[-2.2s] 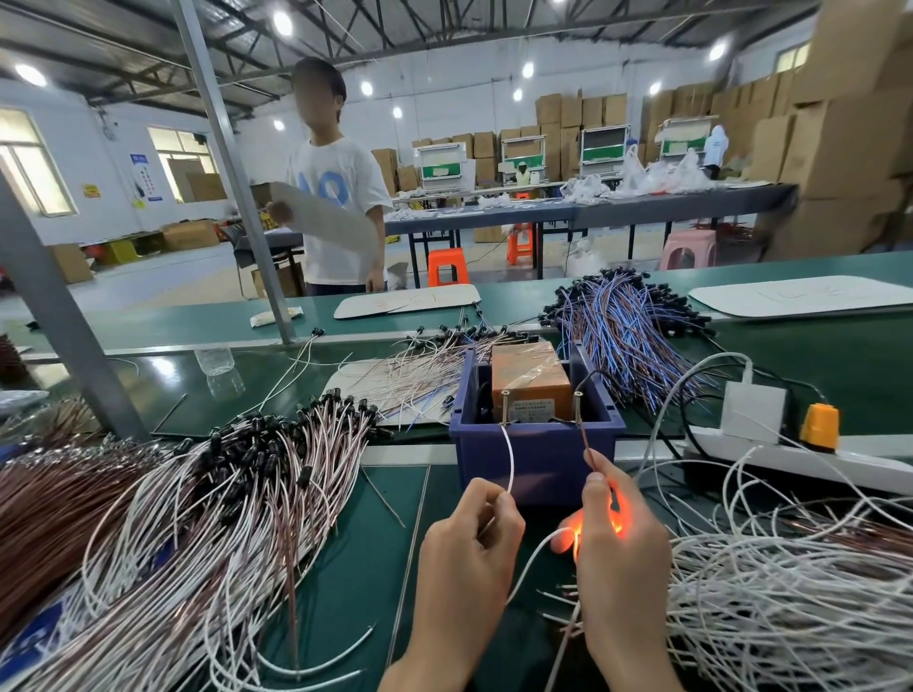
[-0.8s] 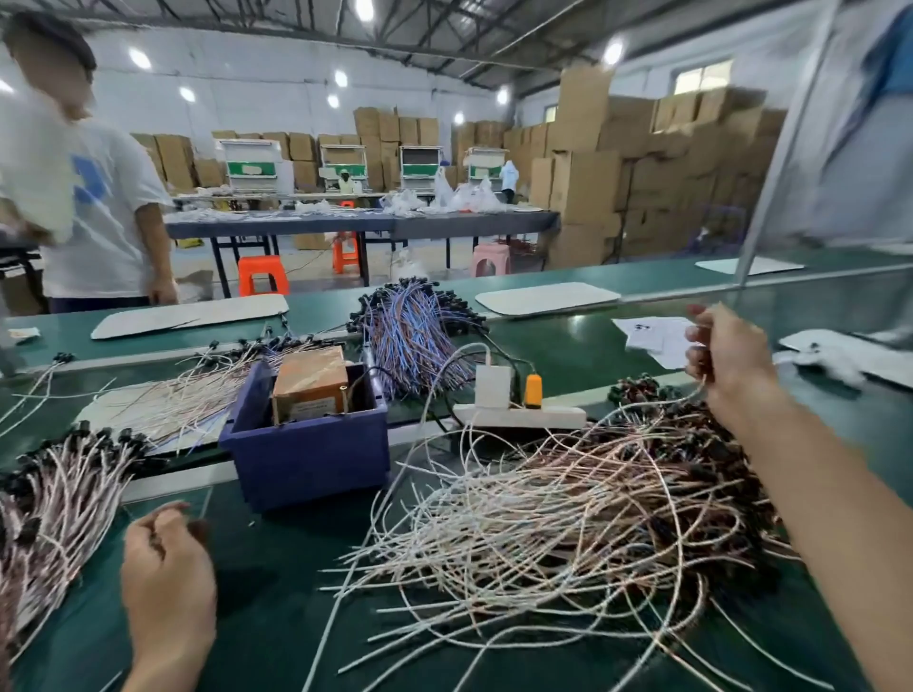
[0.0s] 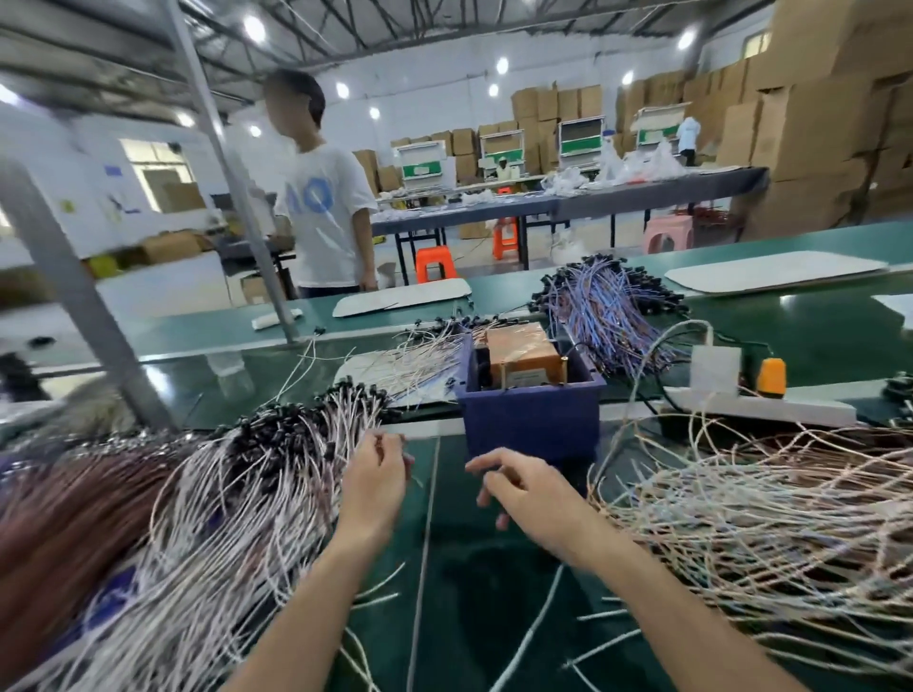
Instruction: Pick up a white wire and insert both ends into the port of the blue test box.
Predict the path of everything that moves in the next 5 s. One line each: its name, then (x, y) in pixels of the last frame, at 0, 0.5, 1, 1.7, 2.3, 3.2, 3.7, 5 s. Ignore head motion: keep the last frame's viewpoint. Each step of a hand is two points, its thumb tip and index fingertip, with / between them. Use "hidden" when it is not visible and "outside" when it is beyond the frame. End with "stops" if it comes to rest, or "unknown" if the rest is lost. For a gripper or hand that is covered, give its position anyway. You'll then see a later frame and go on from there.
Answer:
white and brown wire with indicator lamp: hidden hidden (321, 476) (588, 461) (538, 429) (556, 462) (546, 466) (553, 473)
left hand: (390, 432)/(406, 445) (344, 420)/(325, 440) (325, 393)/(327, 402) (515, 433)/(511, 433) (451, 398)/(460, 393) (477, 431)/(486, 479) (456, 443)/(442, 404) (478, 451)/(486, 453)
right hand: (487, 474)/(465, 476) (475, 483)/(464, 493) (473, 480)/(462, 489) (651, 366)/(614, 376) (538, 437)/(508, 442) (573, 419)/(571, 417) (571, 430)/(568, 424) (572, 425)/(570, 405)

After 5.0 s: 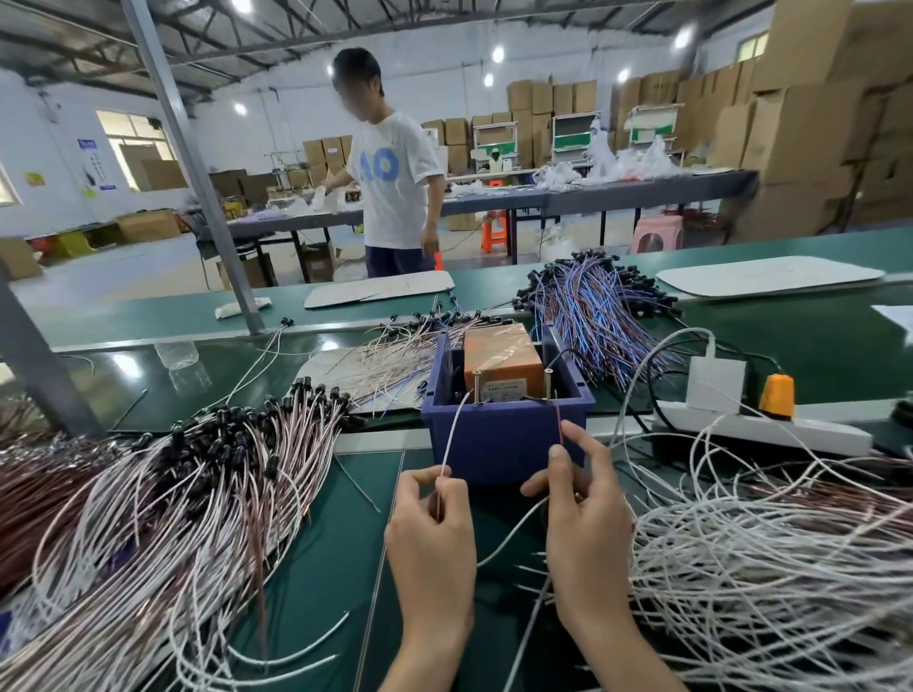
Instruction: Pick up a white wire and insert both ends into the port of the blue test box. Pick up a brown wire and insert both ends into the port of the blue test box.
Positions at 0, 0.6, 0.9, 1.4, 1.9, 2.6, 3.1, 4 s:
white and brown wire with indicator lamp: (534, 509) (532, 512) (529, 505) (898, 474) outside hidden hidden hidden
left hand: (447, 478)/(455, 481) (449, 481)/(457, 486) (419, 476)/(430, 480) (392, 482)/(398, 466) (403, 489)/(404, 469) (324, 455)/(324, 456) (285, 456)/(277, 450) (493, 446)/(505, 446)
right hand: (558, 452)/(557, 426) (552, 452)/(553, 426) (562, 456)/(558, 422) outside outside (521, 435)/(476, 456) (474, 453)/(427, 494) (659, 373)/(638, 333)

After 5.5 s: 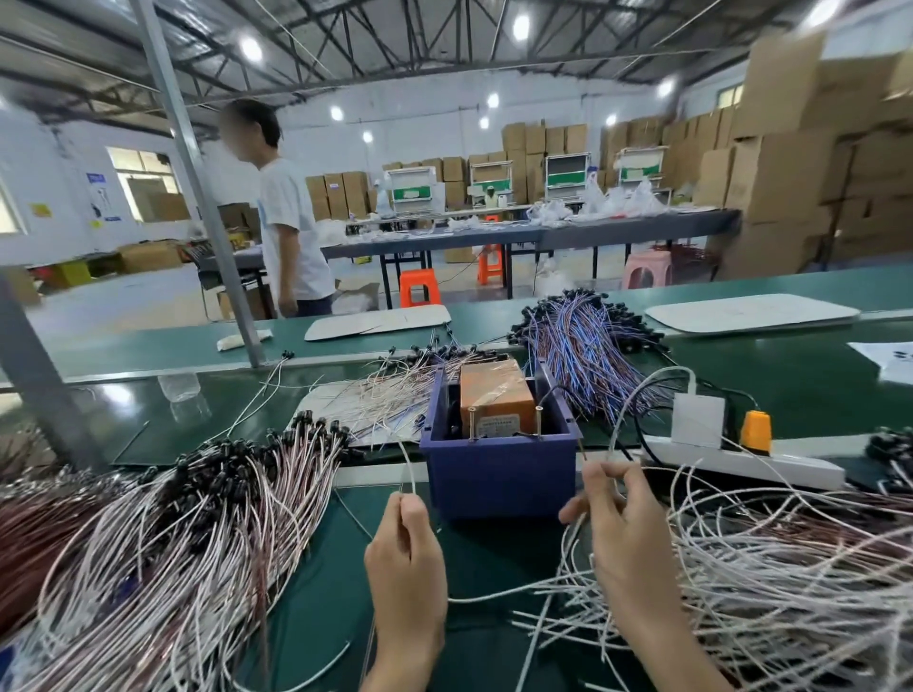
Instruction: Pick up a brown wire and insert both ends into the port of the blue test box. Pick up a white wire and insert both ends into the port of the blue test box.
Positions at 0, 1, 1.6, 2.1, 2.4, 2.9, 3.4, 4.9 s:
white and brown wire with indicator lamp: (545, 582) (536, 590) (536, 590) (537, 589) (541, 556) outside hidden hidden
left hand: (413, 501)/(432, 537) (445, 500)/(435, 559) (451, 502)/(441, 560) (412, 491)/(410, 550) (379, 501)/(409, 501) (351, 499)/(383, 493) (343, 497)/(374, 491) (378, 495)/(406, 493)
right hand: (594, 457)/(583, 471) (574, 474)/(564, 487) (571, 475)/(558, 487) (568, 475)/(561, 487) (605, 440)/(593, 430) outside outside (441, 531)/(419, 531)

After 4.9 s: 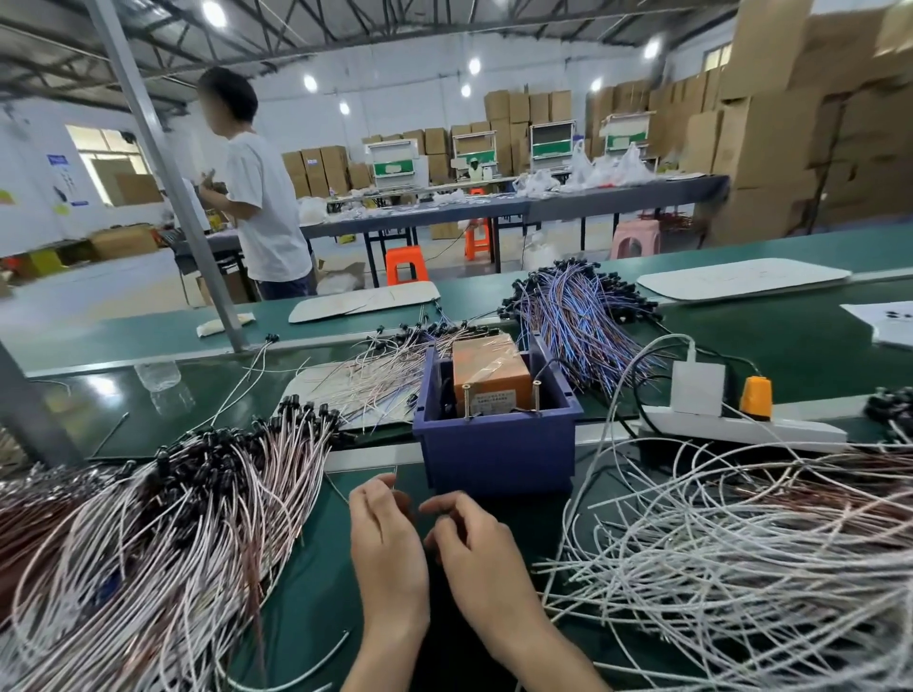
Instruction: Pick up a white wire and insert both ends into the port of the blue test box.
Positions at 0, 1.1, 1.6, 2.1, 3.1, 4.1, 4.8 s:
white and brown wire with indicator lamp: hidden hidden hidden (192, 510) (388, 545) (507, 527) (521, 411)
left hand: (370, 480)/(399, 477) (213, 485)/(201, 475) (208, 507)/(238, 474) (225, 455)/(224, 446) (486, 465)/(503, 418) (481, 421)/(476, 404) (390, 342)/(423, 347)
right hand: (437, 513)/(415, 516) (446, 512)/(420, 507) (460, 486)/(433, 474) (484, 460)/(453, 450) (511, 431)/(457, 424) (488, 447)/(460, 458) (552, 419)/(523, 413)

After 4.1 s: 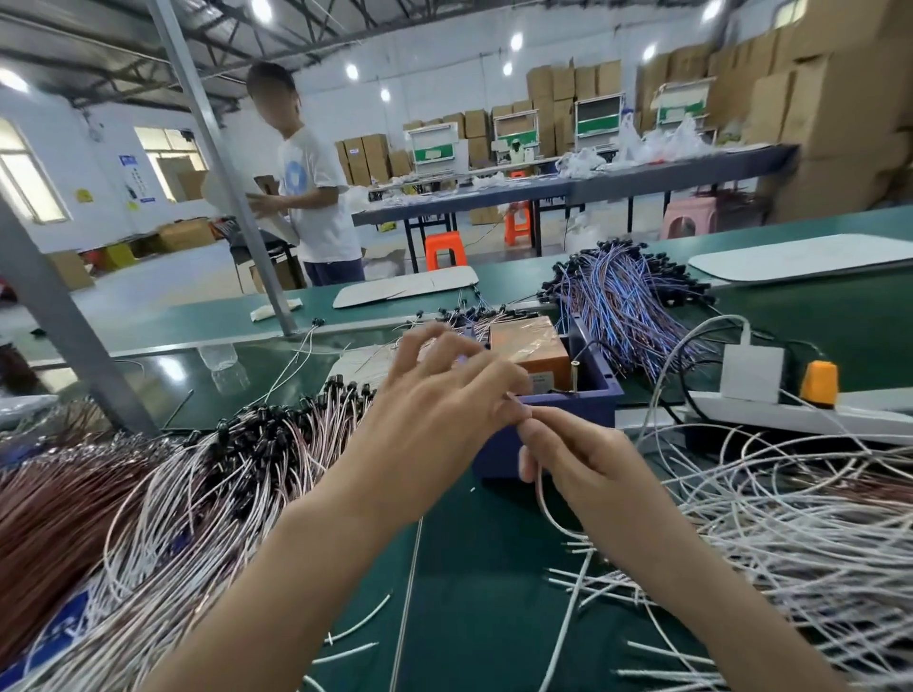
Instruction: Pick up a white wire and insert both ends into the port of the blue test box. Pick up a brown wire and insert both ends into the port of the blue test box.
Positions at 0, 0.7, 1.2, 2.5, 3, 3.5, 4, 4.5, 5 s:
white and brown wire with indicator lamp: (542, 499) (558, 386) (600, 468) (571, 480) (570, 482) (567, 484) (572, 475) outside hidden
left hand: (518, 397)/(513, 380) (429, 318)/(460, 324) (456, 435)/(465, 474) (453, 437)/(458, 466) (460, 438)/(461, 470) (440, 434)/(451, 464) (411, 455)/(426, 451) (402, 456)/(432, 447) (413, 455)/(442, 449)
right hand: (525, 421)/(496, 431) (590, 394)/(560, 388) (650, 388)/(630, 386) (599, 411)/(592, 408) (596, 409)/(590, 413) (595, 415)/(588, 413) (708, 379)/(653, 381) outside outside

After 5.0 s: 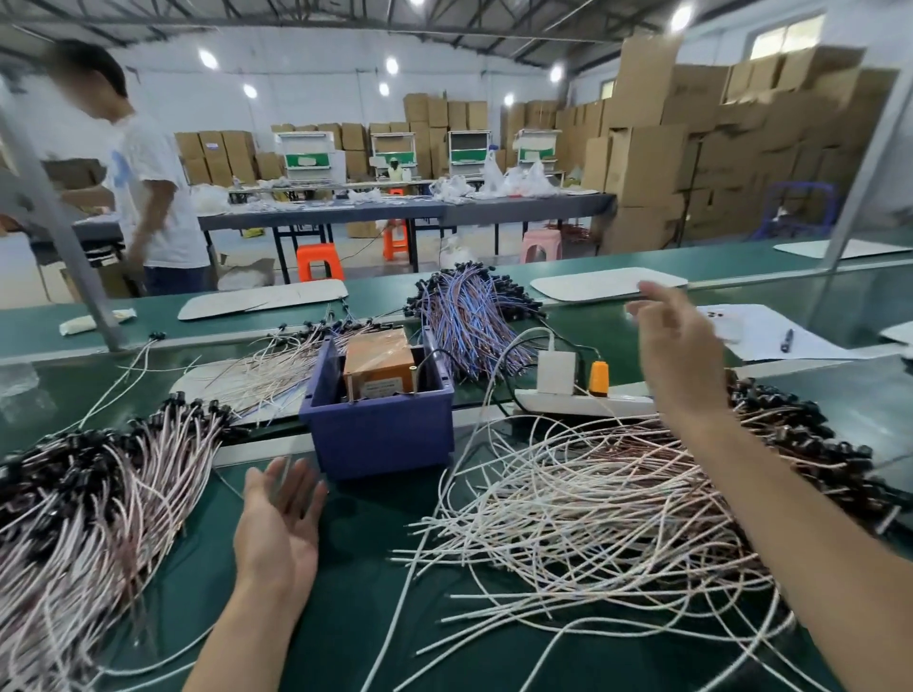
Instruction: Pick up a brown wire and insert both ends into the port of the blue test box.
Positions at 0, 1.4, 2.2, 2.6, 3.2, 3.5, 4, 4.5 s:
white and brown wire with indicator lamp: hidden hidden (401, 492) (362, 514) (368, 458) (387, 456) (401, 471) (403, 468)
left hand: (257, 467)/(289, 459) (141, 449)/(145, 469) (355, 488)/(353, 489) (357, 445)/(369, 425) (292, 364)/(315, 356) (254, 419)/(279, 408) (295, 463)/(302, 500) (293, 467)/(298, 511)
right hand: (646, 307)/(636, 282) (377, 450)/(348, 438) (482, 409)/(461, 400) (365, 454)/(337, 442) (364, 464)/(337, 457) (404, 435)/(376, 429) (423, 436)/(417, 424) (427, 431)/(422, 428)

